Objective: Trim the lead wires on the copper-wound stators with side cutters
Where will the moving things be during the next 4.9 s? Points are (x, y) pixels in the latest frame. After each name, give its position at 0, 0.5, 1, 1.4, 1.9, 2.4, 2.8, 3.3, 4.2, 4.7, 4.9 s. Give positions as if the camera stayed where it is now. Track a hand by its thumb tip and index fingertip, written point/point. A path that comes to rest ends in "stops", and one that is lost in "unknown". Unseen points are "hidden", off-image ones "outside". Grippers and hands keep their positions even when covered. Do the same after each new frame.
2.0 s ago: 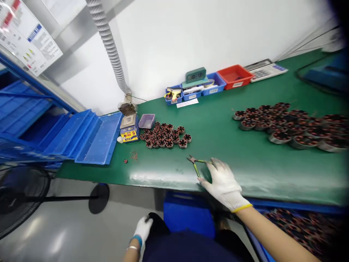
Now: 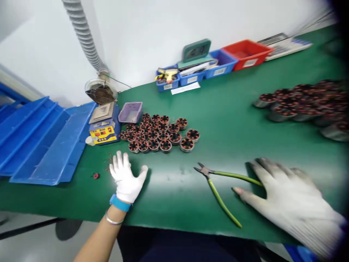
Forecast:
green-handled side cutters: (215, 179) (248, 162) (257, 159) stops
copper-wound stator: (187, 145) (186, 145) (175, 181) (176, 178) (177, 179) (184, 185) (180, 181) (180, 186) (183, 187) (177, 184) (180, 184)
left hand: (144, 167)/(127, 153) (193, 152)/(185, 142) (185, 182)/(174, 174) (185, 186)/(166, 160) (187, 191)/(163, 152) (189, 187)/(176, 159) (181, 187)/(181, 165) (188, 188)/(186, 180) (183, 186)/(183, 182) (183, 201)/(183, 169) (172, 175)/(177, 165)
right hand: (237, 185)/(245, 166) (272, 172)/(264, 168) (184, 175)/(184, 170) (181, 168)/(184, 170) (177, 173)/(176, 169) (194, 181)/(199, 187) (187, 197)/(186, 173) (194, 182)/(192, 185) (180, 189)/(188, 194) (183, 185)/(193, 195) (187, 186)/(196, 197)

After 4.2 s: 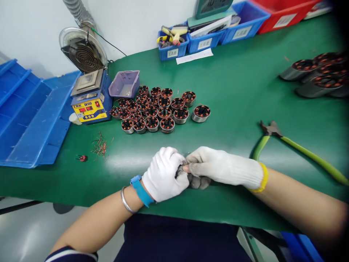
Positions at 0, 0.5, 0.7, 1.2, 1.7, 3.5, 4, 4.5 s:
green-handled side cutters: (275, 138) (275, 138) (275, 138) (275, 138) (275, 138) hidden hidden (190, 180)
copper-wound stator: (182, 171) (176, 167) (179, 168) (180, 168) (180, 175) (163, 160) (158, 158) (159, 158)
left hand: (182, 170)/(183, 166) (181, 187)/(184, 151) (171, 158)/(176, 146) (182, 191)/(184, 169) (180, 159)/(182, 181) (169, 163)/(168, 156) (165, 159)/(167, 160) (167, 158)/(168, 159)
right hand: (179, 174)/(188, 179) (182, 169)/(193, 180) (188, 170)/(198, 183) (192, 170)/(197, 182) (188, 175)/(203, 189) unknown

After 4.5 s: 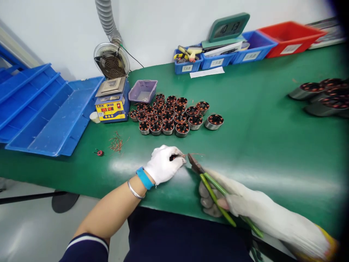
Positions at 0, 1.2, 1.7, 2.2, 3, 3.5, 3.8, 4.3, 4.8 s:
green-handled side cutters: (207, 180) (339, 185) (295, 164) (302, 159) stops
copper-wound stator: (174, 158) (228, 193) outside stops
copper-wound stator: (214, 122) (214, 122) (214, 122) (216, 121) (196, 156) (196, 156) (194, 155) (195, 156) (193, 158)
left hand: (183, 158)/(184, 160) (247, 208)/(236, 185) (232, 175)/(210, 142) (189, 165)/(182, 147) (212, 164)/(191, 131) (210, 168)/(192, 132) (203, 167)/(187, 129) (207, 171)/(191, 130) (199, 169)/(195, 136)
right hand: (215, 203)/(192, 180) (304, 180)/(292, 155) (298, 171)/(299, 159) (209, 129)/(221, 107) (209, 150)/(213, 156) (211, 153)/(219, 160) (198, 153)/(195, 139) (215, 159)/(214, 161) (204, 164)/(199, 158)

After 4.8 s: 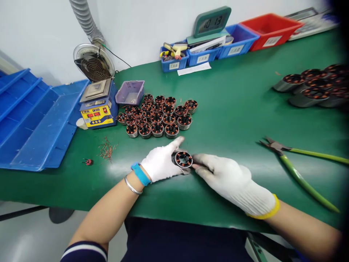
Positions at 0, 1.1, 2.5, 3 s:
copper-wound stator: (183, 160) (192, 167) (208, 184) (202, 169)
left hand: (190, 171)/(184, 137) (193, 170)/(195, 165) (212, 204)/(192, 199) (209, 193)/(209, 165)
right hand: (195, 165)/(190, 159) (207, 163)/(204, 160) (218, 174)/(216, 186) (219, 171)/(214, 183)

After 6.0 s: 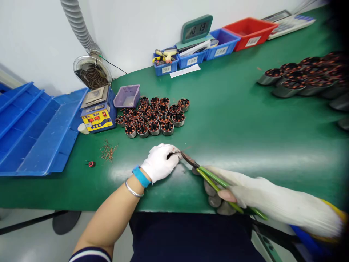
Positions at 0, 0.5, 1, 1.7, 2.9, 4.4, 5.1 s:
green-handled side cutters: (203, 172) (200, 170) (199, 166) (243, 148) stops
copper-wound stator: (172, 156) (172, 158) (165, 162) (272, 118) (307, 113) stops
copper-wound stator: (167, 128) (167, 128) (167, 128) (167, 129) (181, 160) stops
left hand: (178, 154)/(179, 158) (179, 156)/(178, 159) (176, 179)/(167, 151) (169, 138)/(165, 126) (188, 167)/(175, 135) (182, 170)/(178, 136) (182, 170)/(178, 137)
right hand: (213, 190)/(194, 170) (204, 186)/(193, 175) (205, 178)/(202, 157) (247, 118)/(268, 106) unknown

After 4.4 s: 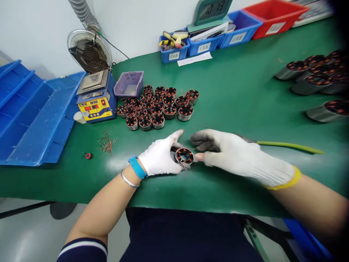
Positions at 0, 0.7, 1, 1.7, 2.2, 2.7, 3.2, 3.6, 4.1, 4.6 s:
copper-wound stator: (184, 156) (183, 157) (184, 157) (185, 157) (185, 157) (185, 160) (190, 161) (189, 160) (190, 161) (204, 172)
left hand: (186, 167)/(183, 130) (186, 167)/(184, 131) (184, 167)/(187, 134) (183, 167)/(189, 148) (186, 168)/(189, 147) (191, 164)/(195, 153) (191, 162)/(195, 158) (190, 165)/(194, 155) (198, 162)/(192, 153) (207, 190)/(184, 181)
right hand: (192, 152)/(192, 144) (188, 152)/(181, 144) (196, 152)/(192, 146) (209, 156)/(198, 154) (215, 153)/(208, 149) (202, 159)/(195, 159) (214, 156)/(206, 152) (191, 163)/(197, 170) (200, 162)/(208, 178) (217, 167)/(224, 184)

